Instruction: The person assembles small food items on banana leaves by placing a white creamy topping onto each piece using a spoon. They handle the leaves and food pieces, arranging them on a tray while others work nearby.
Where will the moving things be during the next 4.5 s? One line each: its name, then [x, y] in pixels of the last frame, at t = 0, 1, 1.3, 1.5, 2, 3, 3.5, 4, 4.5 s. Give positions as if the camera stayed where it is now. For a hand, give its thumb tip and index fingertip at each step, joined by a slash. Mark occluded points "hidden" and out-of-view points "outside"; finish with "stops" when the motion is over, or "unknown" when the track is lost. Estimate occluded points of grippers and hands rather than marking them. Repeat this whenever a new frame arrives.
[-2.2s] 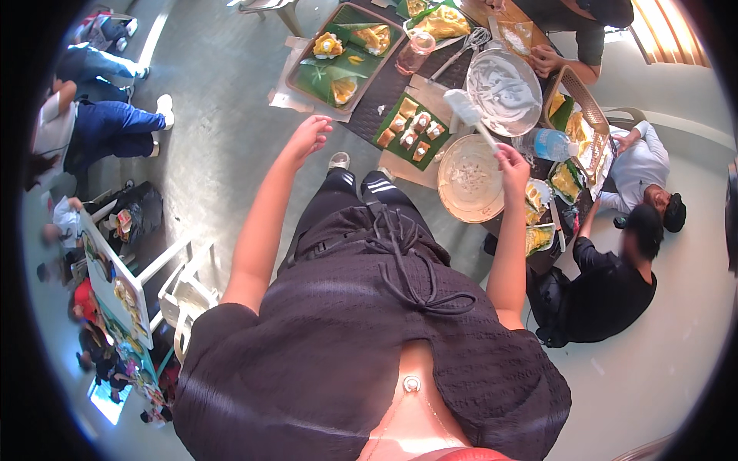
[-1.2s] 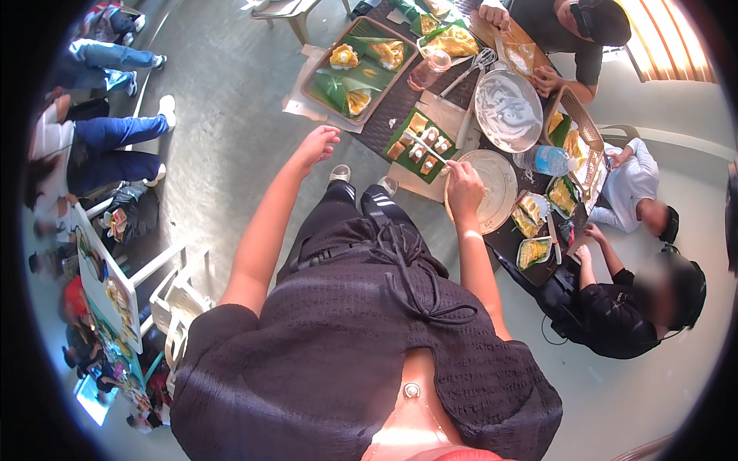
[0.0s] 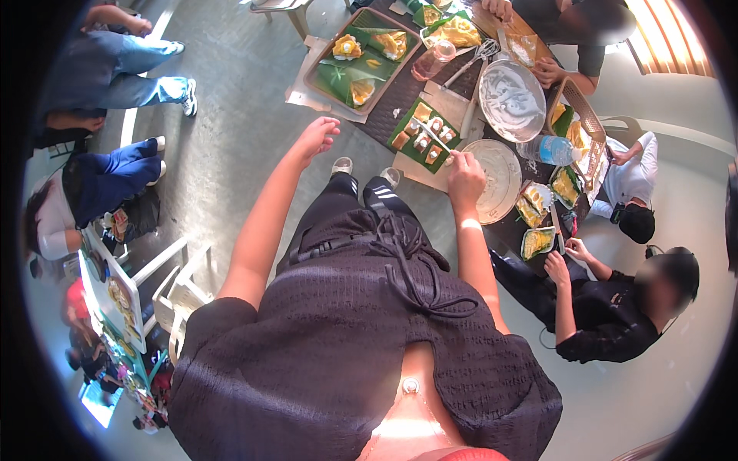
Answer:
white plastic spatula: [434, 136] [434, 137] [434, 136] [437, 138] [440, 140] [496, 133] [537, 134] [522, 138] [513, 142]
left hand: [334, 125]/[339, 125] [332, 126]/[337, 127] [333, 127]/[338, 126] [334, 126]/[338, 126] [335, 124]/[339, 125] [352, 123]/[357, 122] [399, 126]/[401, 125] [400, 128]/[402, 127] [438, 119]/[437, 115]
right hand: [457, 160]/[454, 154] [459, 160]/[456, 150] [459, 160]/[455, 150] [461, 161]/[458, 151] [464, 163]/[460, 154] [517, 163]/[517, 156] [558, 129]/[557, 128] [543, 144]/[539, 140] [530, 158]/[527, 153]

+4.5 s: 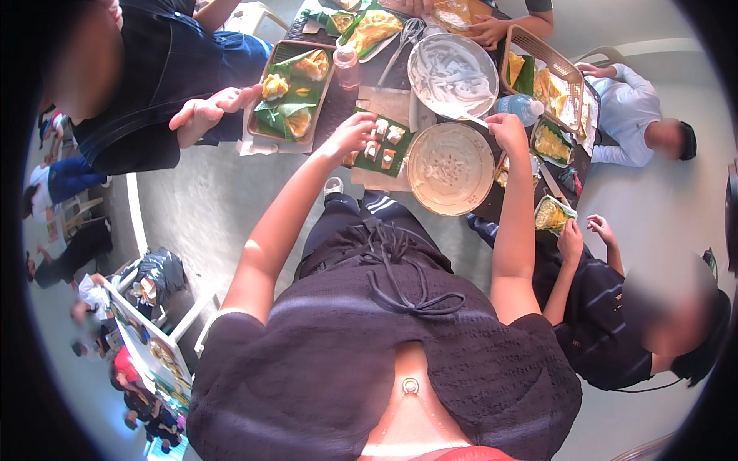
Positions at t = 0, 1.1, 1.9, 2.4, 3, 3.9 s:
white plastic spatula: [470, 116] [455, 115] [418, 159] [380, 153] [379, 142] [384, 123]
left hand: [373, 125]/[376, 120] [340, 141]/[344, 133] [299, 145]/[306, 139] [279, 156]/[286, 150] [283, 160]/[291, 155] [279, 172]/[285, 166]
right hand: [493, 128]/[490, 123] [478, 133]/[477, 126] [434, 191]/[434, 177] [406, 177]/[400, 165] [413, 161]/[404, 151] [405, 116]/[404, 115]

